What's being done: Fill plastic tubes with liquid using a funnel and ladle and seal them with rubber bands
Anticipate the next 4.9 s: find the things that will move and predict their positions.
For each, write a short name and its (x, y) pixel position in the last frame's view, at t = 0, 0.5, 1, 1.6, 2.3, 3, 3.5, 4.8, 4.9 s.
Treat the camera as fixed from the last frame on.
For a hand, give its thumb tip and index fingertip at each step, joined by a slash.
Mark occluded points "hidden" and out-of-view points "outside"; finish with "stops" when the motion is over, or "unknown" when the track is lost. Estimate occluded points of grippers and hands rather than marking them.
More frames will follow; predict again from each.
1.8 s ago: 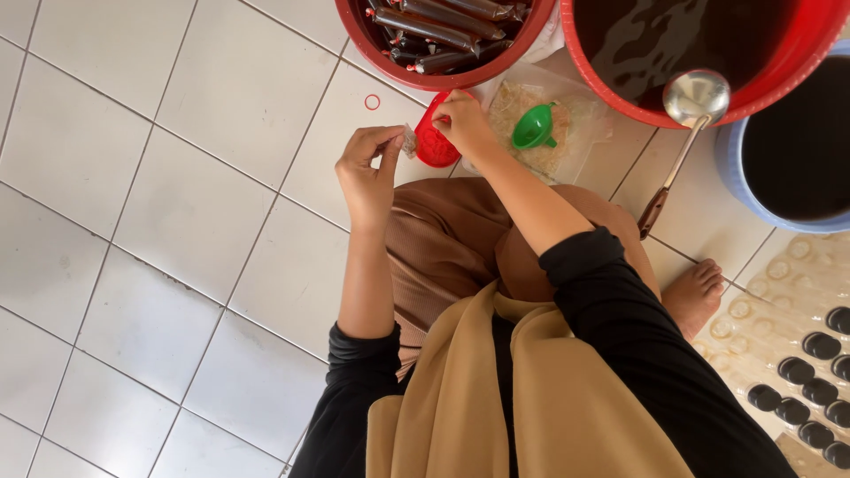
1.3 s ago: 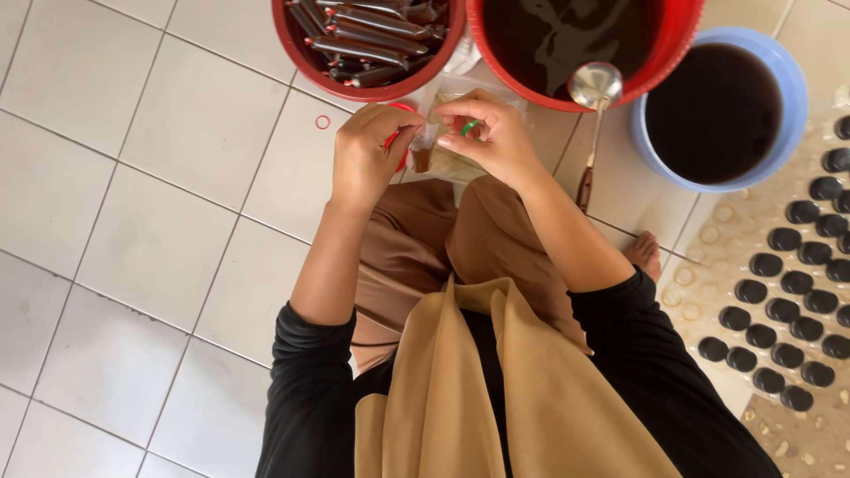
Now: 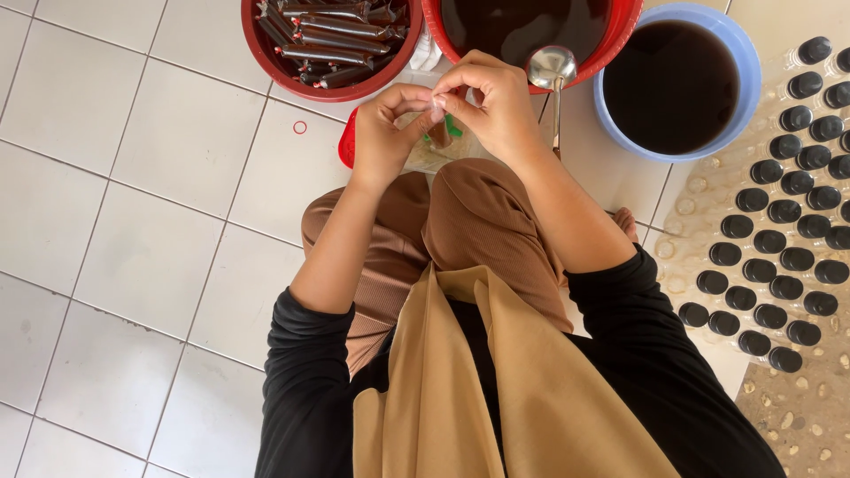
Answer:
plastic tube filled with brown liquid: (440, 129) (425, 143) (429, 145) (465, 74) (559, 38) (545, 152) (548, 199) (529, 168) (531, 168)
red rubber band: (437, 101) (434, 108) (442, 105) (506, 98) (534, 93) hidden hidden (543, 171) hidden
left hand: (443, 111)/(436, 98) (433, 128)/(426, 124) (437, 126)/(432, 129) (465, 67)/(465, 67) (533, 75)/(539, 74) (514, 95)/(521, 88) (516, 109)/(521, 109) (535, 173)/(525, 171) (533, 166)/(522, 169)
right hand: (434, 94)/(434, 99) (444, 108)/(435, 96) (453, 109)/(452, 96) (557, 128)/(549, 113) (537, 131)/(534, 134) (502, 153)/(506, 154) (530, 141)/(523, 143) (534, 176)/(586, 93) (523, 175)/(575, 93)

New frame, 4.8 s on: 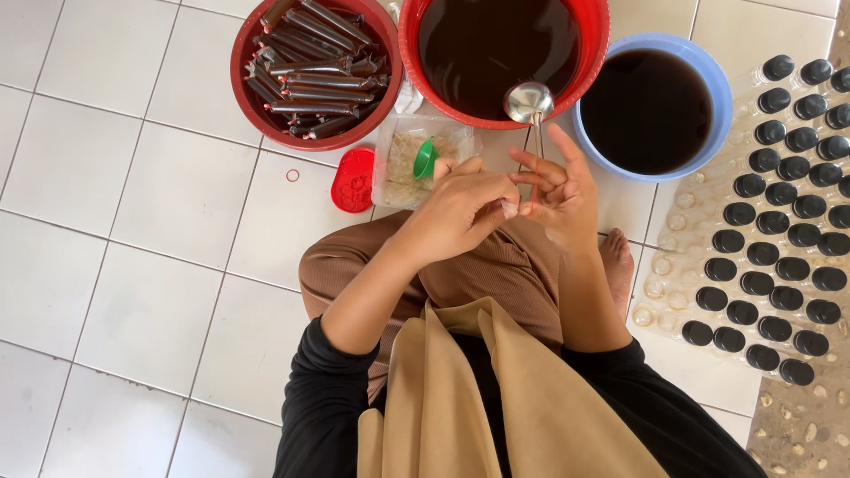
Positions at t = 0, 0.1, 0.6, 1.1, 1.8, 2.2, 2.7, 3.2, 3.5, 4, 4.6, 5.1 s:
plastic tube filled with brown liquid: (509, 210) (510, 209) (481, 212) (468, 207) (467, 210) (466, 208) (468, 211) (467, 214) (460, 206) (462, 222) (460, 218) (455, 228)
red rubber band: (523, 208) hidden hidden hidden hidden hidden (449, 165) (460, 163) (453, 178) (463, 198) (464, 189) (464, 204)
left hand: (514, 213)/(505, 213) (512, 207)/(501, 211) (505, 183)/(499, 181) (467, 166)/(460, 176) (438, 197)/(420, 188) (429, 163)/(417, 195) (433, 179)/(450, 151) (467, 178)/(465, 154) (464, 186)/(464, 165) (468, 209)/(458, 202) (468, 211)/(461, 207) (467, 207)/(464, 202)
right hand: (516, 212)/(558, 130) (506, 212)/(547, 131) (488, 190)/(523, 124) (460, 183)/(472, 117) (458, 185)/(455, 186) (459, 182)/(458, 183) (470, 192)/(472, 191) (471, 203)/(468, 204) (467, 190)/(465, 197) (462, 196)/(479, 203) (478, 192)/(465, 189) (477, 190)/(469, 195)

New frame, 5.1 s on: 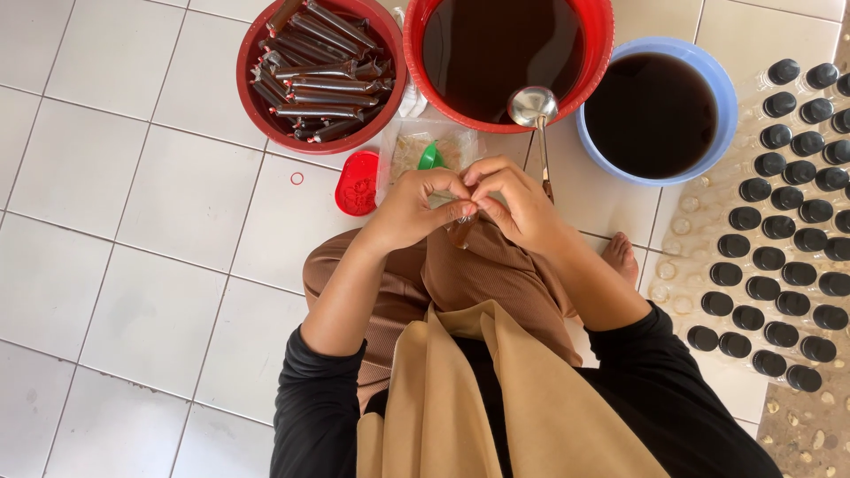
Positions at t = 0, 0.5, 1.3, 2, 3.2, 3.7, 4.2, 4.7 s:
plastic tube filled with brown liquid: (461, 231) (473, 191) (485, 208) (471, 198) (451, 219) (456, 224) stops
red rubber band: (470, 207) (489, 173) (490, 172) (487, 153) (455, 212) (463, 195) (472, 194) (467, 204)
left hand: (473, 210)/(471, 205) (478, 166)/(474, 170) (496, 180)/(490, 172) (482, 198)/(468, 183) (447, 183)/(451, 201) (463, 196)/(476, 184) (473, 193)/(473, 187) (478, 209)/(476, 195)
right hand: (484, 193)/(475, 198) (509, 186)/(512, 187) (491, 151)/(512, 109) (471, 176)/(511, 100) (461, 213)/(461, 208) (464, 213)/(473, 204) (469, 205)/(477, 201) (473, 203)/(474, 194)

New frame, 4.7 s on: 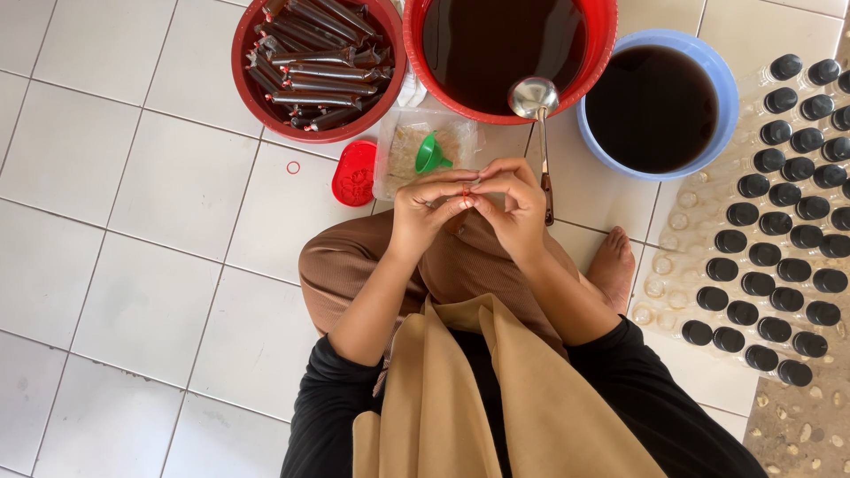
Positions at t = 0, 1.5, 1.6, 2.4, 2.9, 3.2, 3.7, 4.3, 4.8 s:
plastic tube filled with brown liquid: (456, 220) (458, 212) (460, 205) (462, 208) (458, 214) (438, 208) (379, 163) (294, 10) (294, 10)
red rubber band: (466, 195) (465, 186) (466, 182) (469, 198) (470, 201) (426, 169) hidden hidden hidden
left hand: (478, 201)/(476, 187) (463, 173)/(463, 179) (464, 173)/(466, 180) (478, 205)/(470, 191) (498, 215)/(479, 197) (440, 177)/(424, 167) (389, 161)/(341, 165) (360, 117)/(337, 92) (395, 185)/(401, 180)
right hand: (472, 195)/(474, 185) (461, 226)/(470, 219) (492, 208)/(483, 186) (472, 186)/(488, 136) (470, 198)/(534, 130) (454, 181)/(471, 127) (409, 187)/(411, 158) (431, 169)/(432, 152) (444, 153)/(439, 134)

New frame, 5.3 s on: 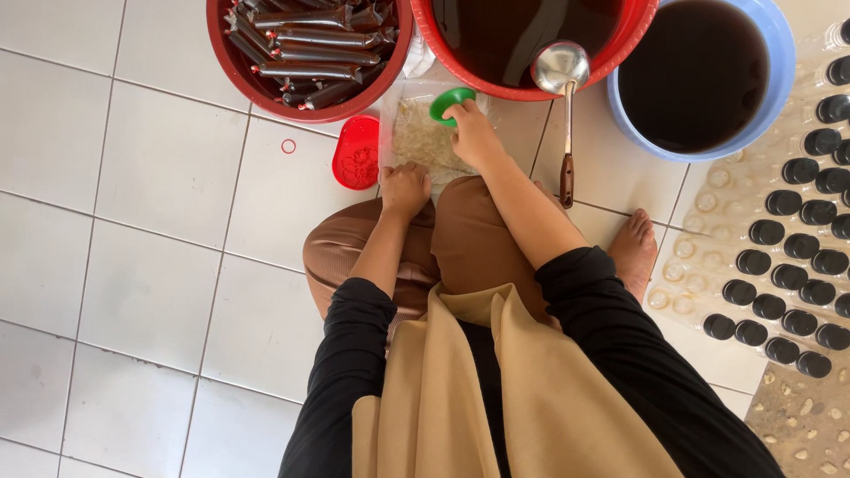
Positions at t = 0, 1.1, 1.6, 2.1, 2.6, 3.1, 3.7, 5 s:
green funnel: (453, 105) (466, 68) (502, 75) (501, 76) (499, 78) (496, 76) (483, 84) (467, 98)
empty clear plastic tube: hidden (426, 110) (458, 115) (459, 116) (459, 117) (457, 116) (465, 120) (453, 131)
left hand: (426, 176)/(424, 174) (433, 96)/(427, 97) (459, 117)/(448, 125) (454, 122)/(454, 113) (452, 117)/(451, 108) (454, 118)/(453, 111) (474, 115)/(458, 123) (470, 117)/(438, 110)
right hand: (456, 137)/(447, 118) (476, 96)/(473, 92) (522, 98)/(519, 89) (521, 94)/(518, 87) (521, 95)/(518, 89) (517, 96)/(514, 92) (498, 106)/(493, 104) (480, 124)/(478, 118)

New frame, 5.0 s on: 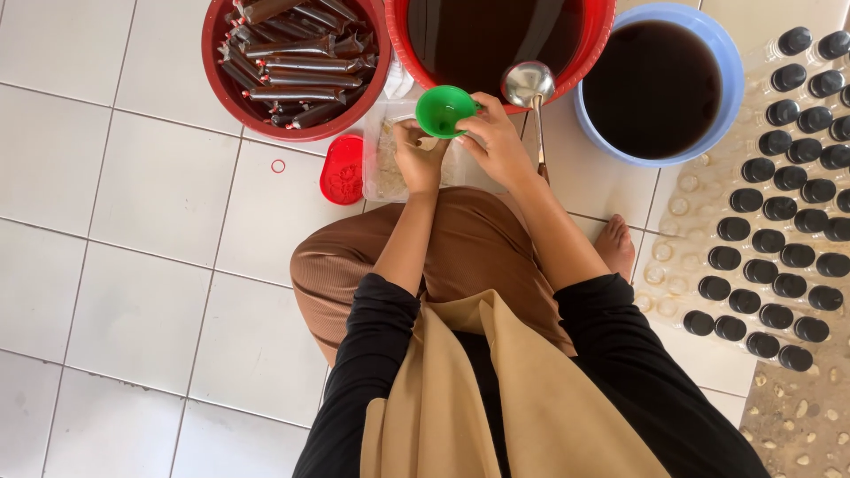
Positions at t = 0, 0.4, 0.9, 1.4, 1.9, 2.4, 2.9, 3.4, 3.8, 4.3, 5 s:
metal ladle with wooden handle: (539, 130) (537, 134) (553, 94) (539, 78) (467, 41) outside (571, 38) (537, 98) (497, 84) (535, 39) (561, 65)
right hand: (457, 134)/(455, 129) (530, 199)/(527, 182) (575, 162)/(564, 141) (594, 64)/(595, 80) (474, 68)/(477, 60) (509, 40)/(505, 29) (567, 72)/(571, 61) (529, 112)/(533, 103) (497, 101)/(498, 90) (536, 55)/(537, 42) (600, 72)/(595, 71)

